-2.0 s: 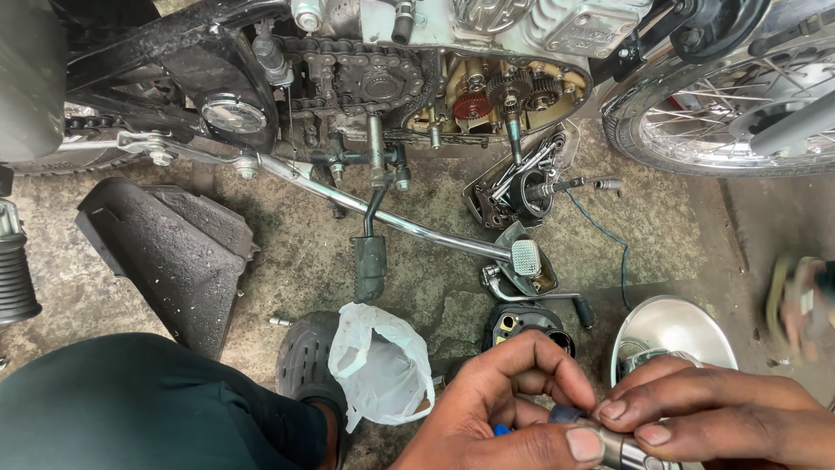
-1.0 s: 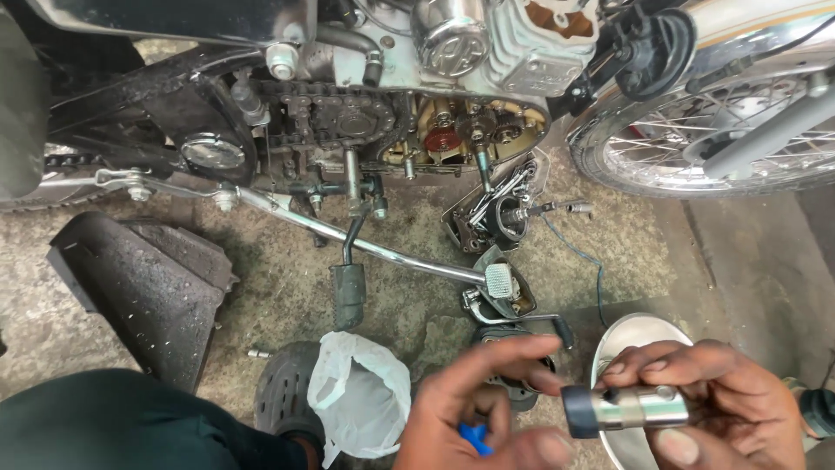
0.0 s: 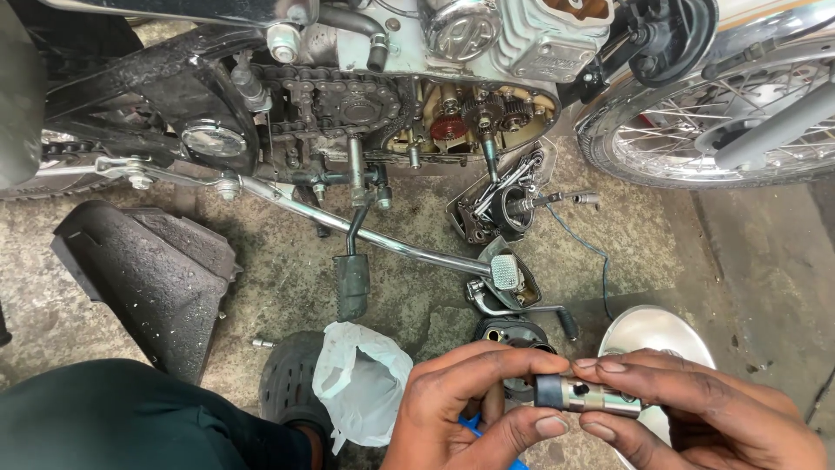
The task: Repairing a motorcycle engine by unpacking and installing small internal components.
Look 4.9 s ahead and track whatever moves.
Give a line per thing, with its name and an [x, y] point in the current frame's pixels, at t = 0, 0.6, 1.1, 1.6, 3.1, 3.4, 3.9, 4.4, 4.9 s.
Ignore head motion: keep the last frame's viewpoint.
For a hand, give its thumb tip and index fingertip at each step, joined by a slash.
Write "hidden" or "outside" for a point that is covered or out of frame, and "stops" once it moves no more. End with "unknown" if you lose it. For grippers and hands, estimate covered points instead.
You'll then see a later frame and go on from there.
metal cylindrical tappet with dark cap: [586, 397] [582, 384] [579, 385] [610, 360] [612, 391] [590, 383] hidden hidden hidden
blue plastic packet: [480, 433] [496, 445] [503, 461] [487, 396] [490, 360] [491, 364] [517, 387] [513, 389] [506, 384]
left hand: [557, 424]/[552, 364] [555, 409]/[545, 360] [527, 367]/[541, 371] [381, 300]/[437, 321] [424, 311]/[455, 315] [428, 309]/[461, 316] [461, 349]/[475, 334] [500, 378]/[507, 355] [489, 372]/[488, 339]
right hand: [602, 418]/[607, 365] [592, 400]/[603, 351] [597, 391]/[598, 348] [636, 379]/[631, 335] [626, 424]/[681, 394] [607, 433]/[624, 397] [577, 443]/[581, 404] [549, 424]/[554, 393] [564, 434]/[563, 391]

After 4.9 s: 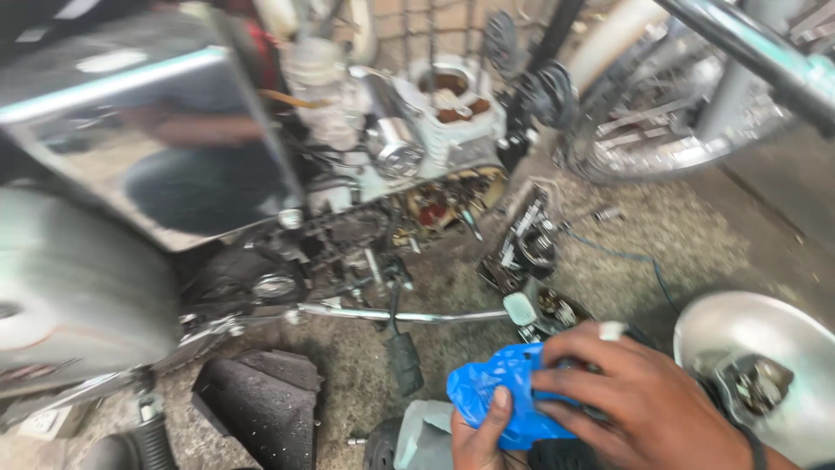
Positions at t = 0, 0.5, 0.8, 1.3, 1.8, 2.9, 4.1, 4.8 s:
metal cylindrical tappet with dark cap: hidden hidden hidden [554, 397] [569, 389] [559, 381] [558, 380] hidden
blue plastic packet: [511, 396] [471, 423] [404, 375] [388, 322] [407, 327] [500, 344] [421, 360] [427, 389]
left hand: [502, 391]/[501, 365] [509, 391]/[522, 374] [470, 388]/[495, 379] [451, 385]/[479, 370] [458, 385]/[487, 368] [473, 397]/[502, 375] [478, 395]/[499, 376] [444, 385]/[460, 375]
right hand: [555, 419]/[542, 384] [575, 421]/[540, 380] [555, 433]/[528, 391] [586, 413]/[564, 372] [609, 401]/[588, 369] [559, 407]/[553, 361] [563, 399]/[574, 374] [579, 383]/[573, 337]

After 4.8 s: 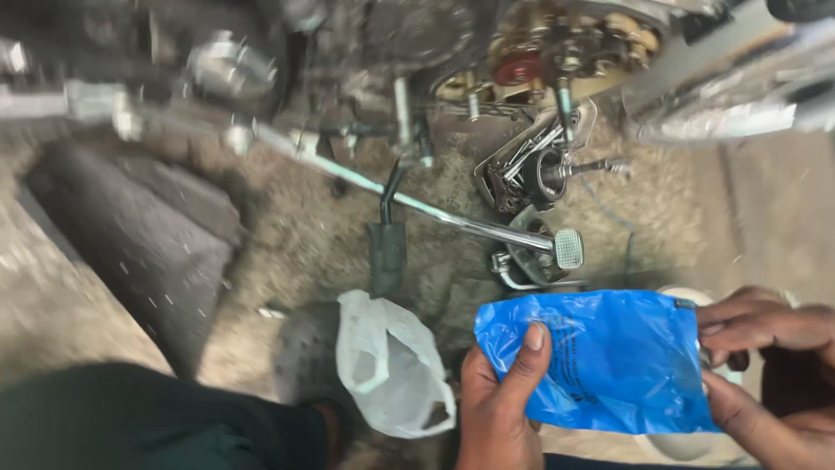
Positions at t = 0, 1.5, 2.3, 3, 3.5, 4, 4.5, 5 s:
blue plastic packet: [598, 360] [683, 392] [510, 359] [547, 356] stops
left hand: [537, 331]/[552, 323] [617, 371]/[613, 332] [478, 324]/[465, 314] [489, 356]/[495, 328] [455, 387]/[462, 357] [457, 411]/[459, 382] [455, 412]/[460, 384] [491, 455]/[482, 395]
right hand: [698, 386]/[725, 336] [711, 391]/[732, 360] [733, 468]/[670, 378] [641, 130]/[650, 126] [669, 96]/[653, 104] [672, 88]/[650, 107] [668, 92]/[648, 112] [642, 126]/[621, 125]

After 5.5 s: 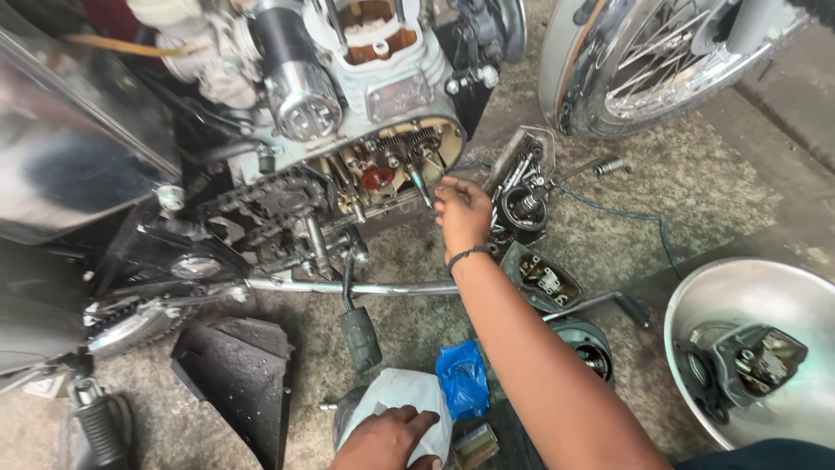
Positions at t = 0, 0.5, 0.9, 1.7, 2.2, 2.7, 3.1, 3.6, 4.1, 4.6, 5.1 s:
left hand: [431, 467]/[431, 419] [388, 412]/[405, 392] [359, 236]/[347, 197] [435, 291]/[431, 279] [316, 310]/[316, 304] [279, 331]/[276, 308] [278, 326]/[278, 300] [290, 312]/[291, 290] [290, 317]/[289, 298] [292, 316]/[289, 297] [297, 313]/[293, 294]
right hand: [443, 190]/[442, 181] [440, 186]/[443, 178] [432, 156]/[455, 149] [449, 238]/[512, 232] [420, 248]/[431, 176] [471, 219]/[483, 214] [453, 196]/[469, 176] [468, 153]/[480, 142] [481, 136]/[479, 121] [478, 202]/[451, 179] [469, 139]/[475, 127]

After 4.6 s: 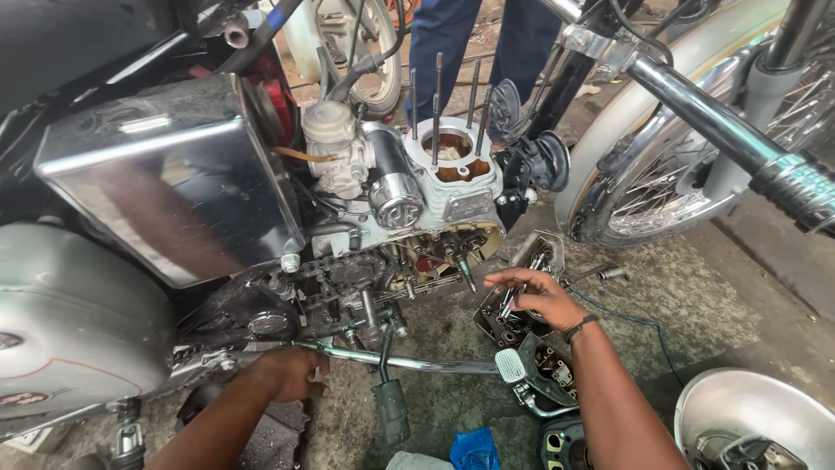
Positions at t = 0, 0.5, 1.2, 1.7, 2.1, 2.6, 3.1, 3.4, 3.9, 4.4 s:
left hand: [326, 395]/[322, 376] [330, 393]/[326, 373] [331, 389]/[328, 372] [330, 393]/[328, 376] [314, 402]/[311, 381] [313, 411]/[313, 380] [301, 413]/[301, 385] [366, 439]/[371, 392] [318, 424]/[317, 392] [318, 422]/[315, 388]
right hand: [514, 302]/[491, 279] [507, 247]/[513, 237] [506, 233]/[512, 233] [509, 232]/[514, 226] [501, 255]/[511, 250] [502, 264]/[505, 269] [537, 273]/[533, 284] [489, 240]/[489, 245] [472, 236]/[479, 245] [472, 239]/[478, 248]

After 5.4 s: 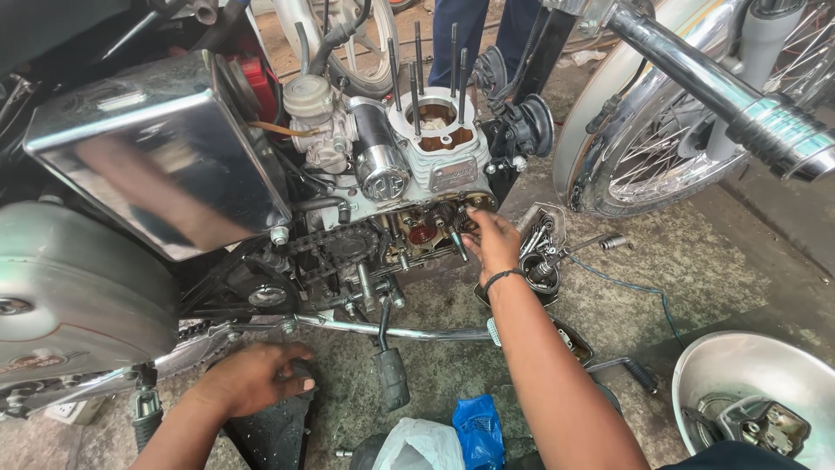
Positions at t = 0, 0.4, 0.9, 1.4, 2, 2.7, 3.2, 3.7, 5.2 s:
steel cam gear: [467, 214] [471, 223] [471, 224] [478, 232] [565, 257] [562, 303] [571, 313] [565, 319] [561, 353]
left hand: [310, 386]/[309, 355] [311, 391]/[308, 361] [309, 389]/[305, 357] [307, 386]/[304, 356] [425, 405]/[424, 367] [569, 322]/[552, 294] [554, 324]/[558, 305] [548, 331]/[553, 307] [552, 358]/[546, 346]
right hand: [471, 212]/[476, 216] [477, 213]/[474, 210] [475, 217]/[471, 213] [487, 225]/[481, 222] [585, 245]/[571, 243] [575, 293]/[565, 292] [585, 326]/[569, 301] [581, 334]/[562, 304] [578, 365]/[566, 348]

